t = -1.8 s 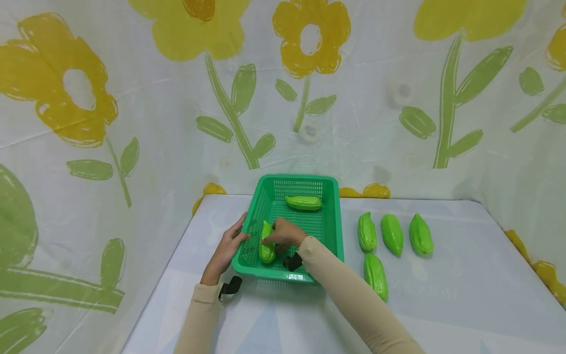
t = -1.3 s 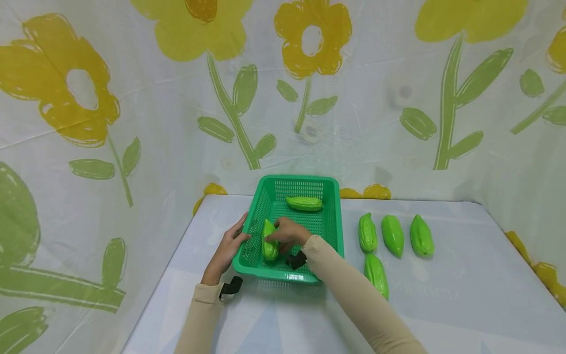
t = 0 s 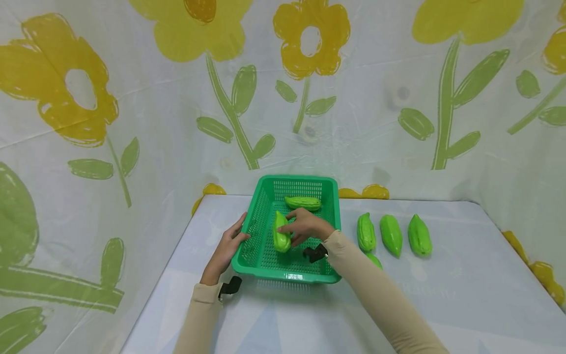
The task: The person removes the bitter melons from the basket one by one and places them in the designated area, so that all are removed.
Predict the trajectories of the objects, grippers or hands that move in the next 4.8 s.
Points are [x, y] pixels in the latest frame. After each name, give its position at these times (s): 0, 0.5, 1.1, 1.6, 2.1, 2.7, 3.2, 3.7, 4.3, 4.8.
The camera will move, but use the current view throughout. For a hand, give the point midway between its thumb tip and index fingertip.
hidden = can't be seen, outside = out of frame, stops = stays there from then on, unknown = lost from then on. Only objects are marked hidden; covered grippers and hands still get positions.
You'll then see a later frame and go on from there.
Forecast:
green bitter melon: [281, 232] [288, 228] [298, 221] [317, 218] [342, 216] [371, 219] [387, 229] [396, 239] [402, 253] [403, 268]
right hand: [280, 225] [287, 220] [297, 213] [317, 210] [344, 208] [373, 211] [389, 221] [401, 232] [409, 247] [409, 260]

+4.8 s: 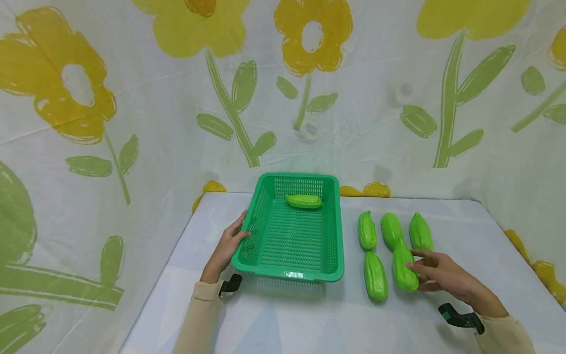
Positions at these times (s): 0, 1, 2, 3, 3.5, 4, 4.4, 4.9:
green bitter melon: [404, 266] [405, 281] stops
right hand: [411, 259] [409, 271] [409, 273] [419, 262] [417, 244] [399, 218] [374, 201] [336, 186]

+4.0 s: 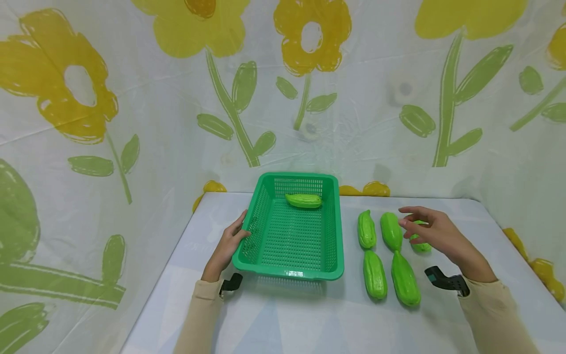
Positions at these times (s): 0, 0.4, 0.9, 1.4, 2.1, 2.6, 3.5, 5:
right hand: [398, 217] [373, 200] [336, 185] [311, 185] [302, 195] [304, 197] [306, 201] [299, 209]

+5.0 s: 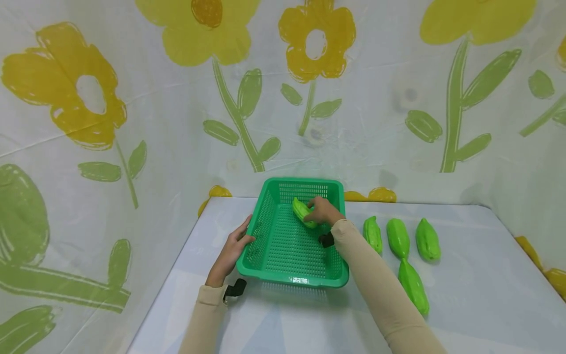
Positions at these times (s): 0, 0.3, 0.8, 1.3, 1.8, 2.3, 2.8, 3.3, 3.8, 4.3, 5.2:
green bitter melon: [304, 213] [303, 214] [301, 213] [302, 213] [303, 210] [307, 209] [320, 207] [338, 209] [369, 214] [399, 227] [445, 264]
right hand: [304, 214] [303, 214] [301, 213] [302, 213] [303, 211] [307, 209] [320, 207] [342, 208] [371, 214] [405, 227] [454, 265]

